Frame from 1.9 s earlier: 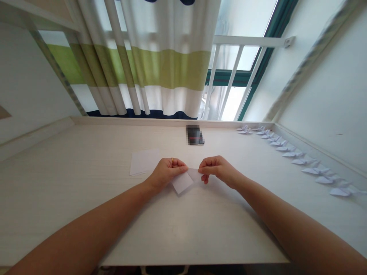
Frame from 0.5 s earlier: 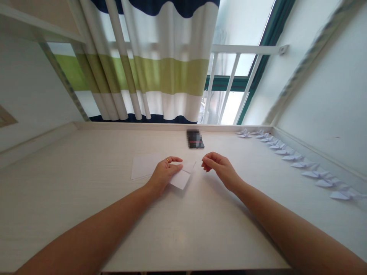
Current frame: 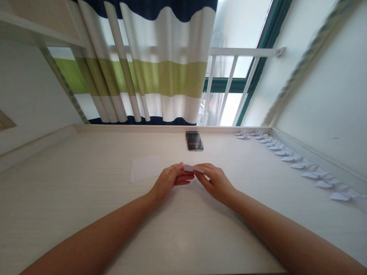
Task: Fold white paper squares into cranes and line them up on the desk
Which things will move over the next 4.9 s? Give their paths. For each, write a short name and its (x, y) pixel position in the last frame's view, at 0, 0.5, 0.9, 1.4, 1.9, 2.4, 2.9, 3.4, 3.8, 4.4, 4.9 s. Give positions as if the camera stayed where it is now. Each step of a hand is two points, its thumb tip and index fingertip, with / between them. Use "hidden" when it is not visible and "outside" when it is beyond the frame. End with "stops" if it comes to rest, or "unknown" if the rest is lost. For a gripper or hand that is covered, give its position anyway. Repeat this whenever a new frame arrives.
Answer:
folded white paper square: (189, 169) (189, 169) (193, 185) (193, 184) (191, 186) (191, 187) (191, 186) (191, 182) (190, 182) (191, 183) (189, 185)
left hand: (184, 162)/(192, 169) (186, 165)/(185, 168) (193, 176)/(188, 179) (191, 175)/(191, 175) (192, 176)/(189, 177) (192, 177)/(189, 177) (191, 174)/(188, 177) (190, 170)/(190, 174) (188, 169)/(190, 172) (189, 170)/(188, 174) (189, 172)/(188, 174)
right hand: (196, 172)/(188, 172) (191, 174)/(189, 176) (193, 171)/(192, 170) (194, 172)/(194, 173) (192, 175)/(197, 179) (192, 176)/(199, 178) (193, 173)/(199, 176) (195, 172)/(191, 173) (195, 173)/(191, 171) (198, 177)/(190, 179) (192, 175)/(190, 177)

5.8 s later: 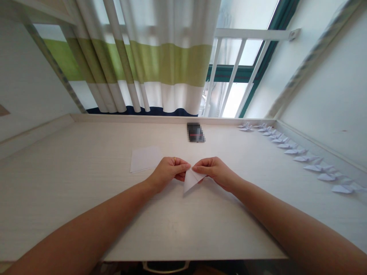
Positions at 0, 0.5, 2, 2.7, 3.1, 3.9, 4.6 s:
folded white paper square: (192, 178) (192, 179) (191, 179) (185, 171) (187, 175) (180, 163) (194, 168)
left hand: (193, 165)/(191, 168) (193, 166)/(192, 170) (193, 167)/(191, 169) (185, 159)/(183, 161) (190, 165)/(188, 166) (181, 154)/(178, 156) (190, 165)/(189, 161)
right hand: (192, 168)/(193, 171) (193, 168)/(194, 172) (192, 169)/(193, 172) (201, 153)/(200, 161) (193, 166)/(194, 171) (202, 156)/(204, 162) (195, 168)/(195, 169)

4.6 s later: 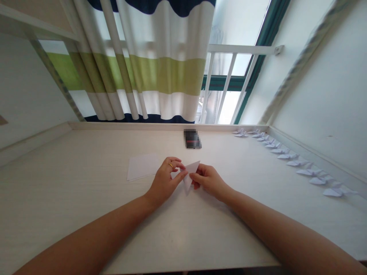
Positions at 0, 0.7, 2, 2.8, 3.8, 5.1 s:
folded white paper square: (189, 174) (187, 177) (187, 179) (190, 177) (190, 179) (193, 181)
left hand: (186, 171)/(185, 168) (189, 170)/(185, 175) (188, 169)/(184, 174) (187, 176)/(188, 169) (190, 168)/(193, 174) (190, 171)/(194, 175)
right hand: (190, 174)/(190, 175) (185, 178)/(186, 175) (185, 175)/(186, 175) (192, 174)/(187, 171) (192, 177)/(185, 173) (196, 179)/(186, 170)

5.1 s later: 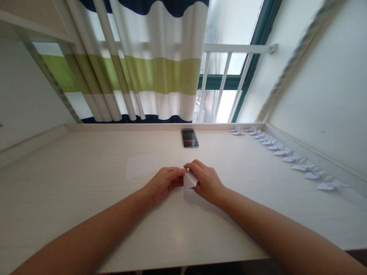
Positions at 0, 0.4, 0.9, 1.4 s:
right hand: (193, 177)/(184, 168) (190, 176)/(184, 169) (195, 178)/(180, 176) (197, 178)/(183, 175)

